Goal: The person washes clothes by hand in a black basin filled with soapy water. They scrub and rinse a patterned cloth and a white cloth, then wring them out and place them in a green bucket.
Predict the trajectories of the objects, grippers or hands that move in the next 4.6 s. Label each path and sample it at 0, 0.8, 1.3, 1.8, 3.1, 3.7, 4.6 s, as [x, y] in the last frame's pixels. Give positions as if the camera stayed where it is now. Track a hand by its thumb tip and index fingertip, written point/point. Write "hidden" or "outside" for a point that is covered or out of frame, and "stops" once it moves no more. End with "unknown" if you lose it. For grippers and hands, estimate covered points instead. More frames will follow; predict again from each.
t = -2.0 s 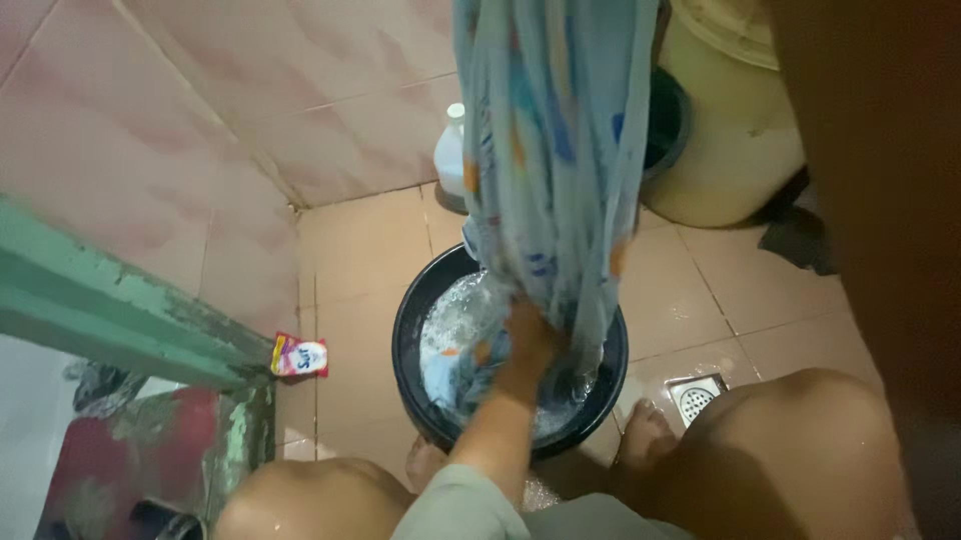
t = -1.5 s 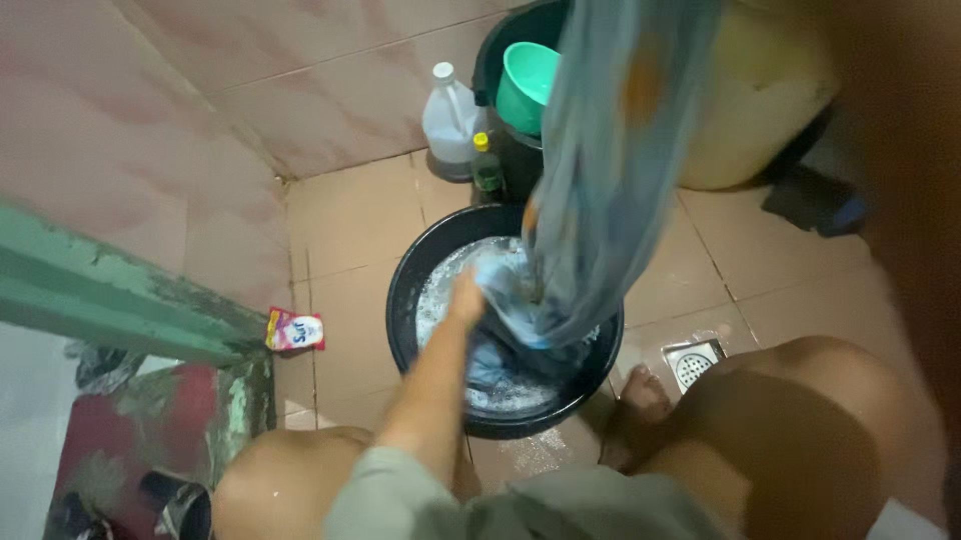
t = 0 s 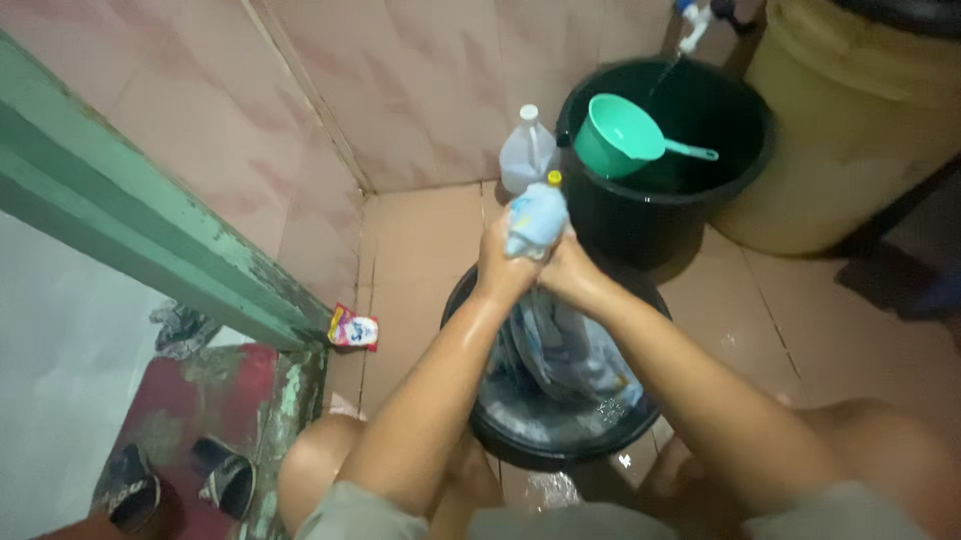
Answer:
light blue patterned cloth: [547, 285] [558, 300] [577, 259] [579, 235] [590, 221] [630, 229] [624, 229]
left hand: [561, 232]/[545, 201] [597, 228]/[571, 184] [593, 317]/[563, 257] [593, 268]/[585, 246] [568, 254]/[555, 216] [643, 298]/[599, 200] [605, 220]/[599, 152]
right hand: [515, 272]/[519, 226] [530, 268]/[532, 243] [545, 249]/[557, 228] [555, 294]/[583, 230] [527, 297]/[544, 236] [590, 217]/[588, 210] [558, 269]/[547, 222]

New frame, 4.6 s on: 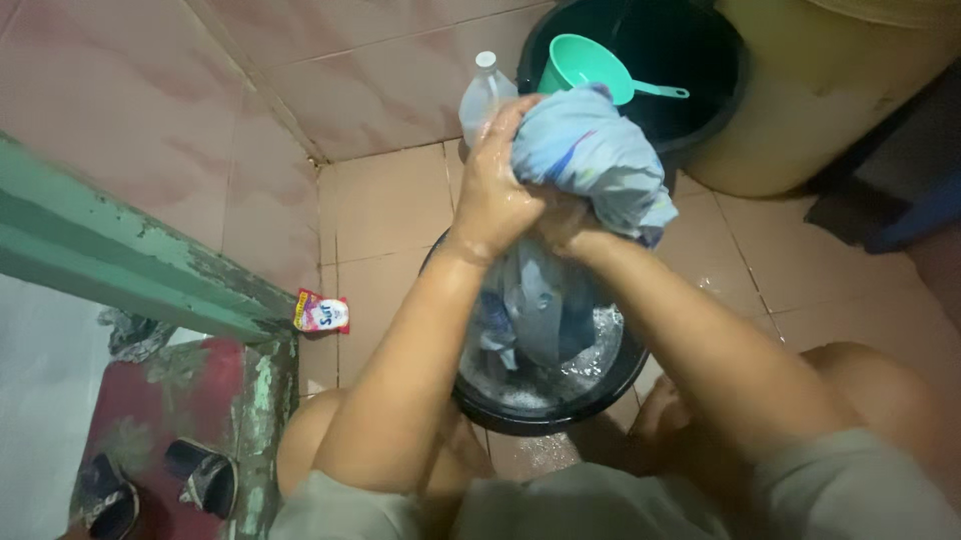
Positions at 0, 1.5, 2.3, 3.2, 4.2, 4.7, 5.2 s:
light blue patterned cloth: [578, 187] [611, 91] [586, 77] [553, 53] [508, 86] [505, 73] [538, 167]
left hand: [554, 181]/[540, 104] [479, 268]/[463, 247] [480, 293]/[471, 276] [529, 140]/[443, 49] [518, 193]/[424, 76] [552, 219]/[472, 143] [572, 182]/[508, 112]
right hand: [514, 236]/[498, 186] [564, 46]/[566, 52] outside outside outside [555, 78]/[553, 18] [564, 159]/[545, 123]

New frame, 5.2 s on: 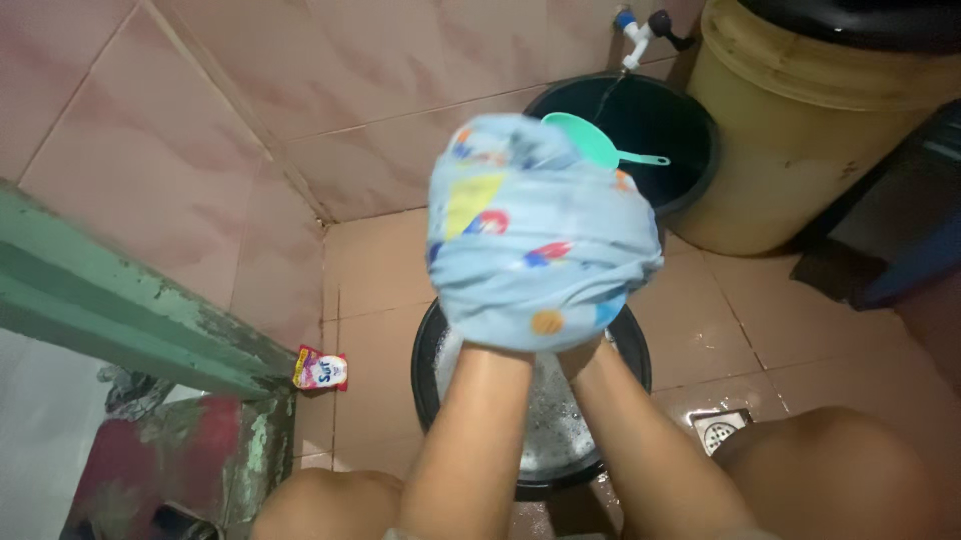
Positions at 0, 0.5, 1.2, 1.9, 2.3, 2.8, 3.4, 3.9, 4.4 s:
light blue patterned cloth: [541, 233] [583, 239] [558, 258] [572, 320] [550, 293] [422, 183] [388, 201] [292, 170] [291, 222]
green plastic water dipper: [583, 141] [583, 141] [583, 141] [583, 141] [583, 141] [587, 128] [651, 64] [434, 121] [406, 266]
left hand: [573, 246]/[514, 182] [508, 344]/[509, 293] [512, 288]/[514, 259] [567, 391]/[568, 383] [538, 338]/[553, 315] [373, 208]/[394, 196] [342, 208]/[363, 194] [241, 196]/[262, 174] [256, 230]/[279, 221]
right hand: [564, 228]/[548, 193] [620, 176]/[589, 145] [585, 214]/[559, 184] [504, 284]/[483, 266] [499, 274]/[473, 265] [583, 161]/[603, 152] [708, 88]/[685, 97] [492, 134]/[492, 138] [444, 299]/[435, 291]

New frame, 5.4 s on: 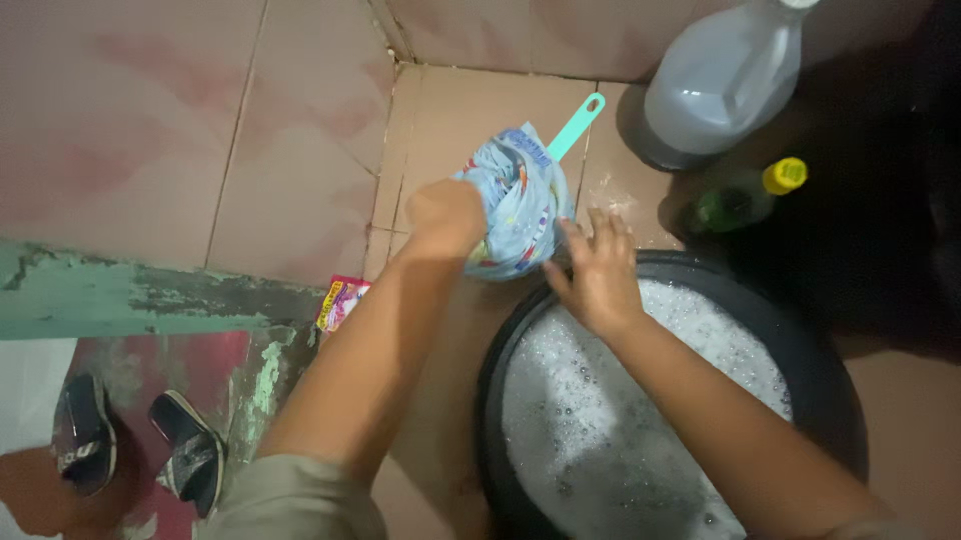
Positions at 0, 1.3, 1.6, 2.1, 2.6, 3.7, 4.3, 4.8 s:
light blue patterned cloth: [514, 202] [636, 300] stops
left hand: [473, 211]/[469, 209] outside outside unknown
right hand: [548, 270]/[564, 227] outside outside unknown

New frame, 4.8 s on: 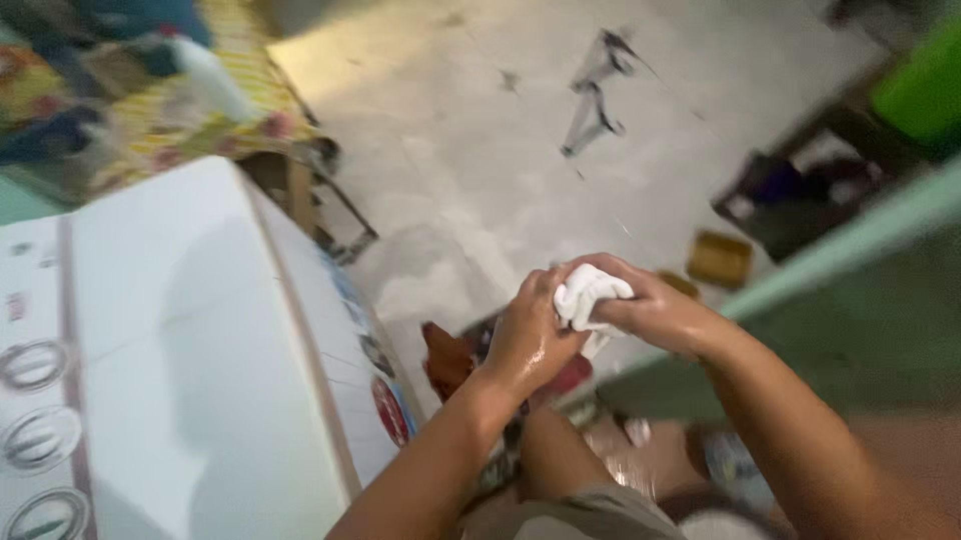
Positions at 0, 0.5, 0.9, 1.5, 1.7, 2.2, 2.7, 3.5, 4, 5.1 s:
bunch of white socks with black trim: [590, 300] [814, 500] outside outside outside outside [819, 539] outside outside outside
left hand: [594, 327]/[578, 265] [767, 507]/[765, 447] outside/[829, 539] outside outside outside outside [835, 481]/[825, 491] outside outside
right hand: [598, 316]/[571, 275] [770, 490]/[757, 448] outside outside outside outside outside outside outside outside

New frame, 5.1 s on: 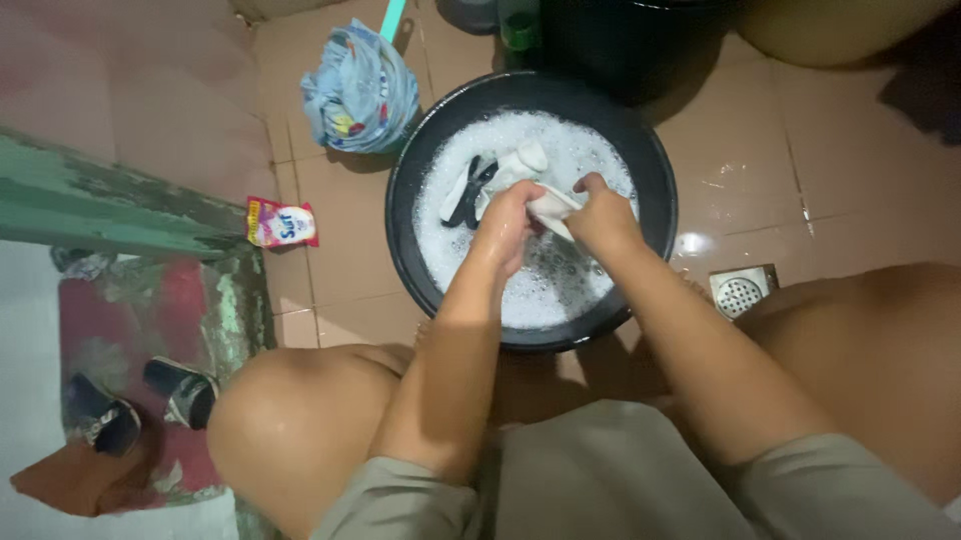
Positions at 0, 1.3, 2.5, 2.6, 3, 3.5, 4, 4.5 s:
white sock with gray sole: [553, 210] [519, 185] [527, 229] [529, 234] [506, 251] [498, 204] [542, 200] [571, 183]
left hand: [536, 188]/[551, 194] [486, 157]/[518, 155] [509, 204]/[516, 207] [501, 228]/[500, 233] [505, 250]/[503, 259] [497, 181]/[520, 187] [535, 188]/[556, 200] [561, 170]/[569, 148]
right hand: [564, 214]/[575, 187] [545, 182]/[534, 179] [550, 188]/[548, 196] [571, 217]/[564, 226] [547, 218]/[532, 235] [496, 199]/[498, 210] [539, 185]/[549, 214] [634, 131]/[571, 137]

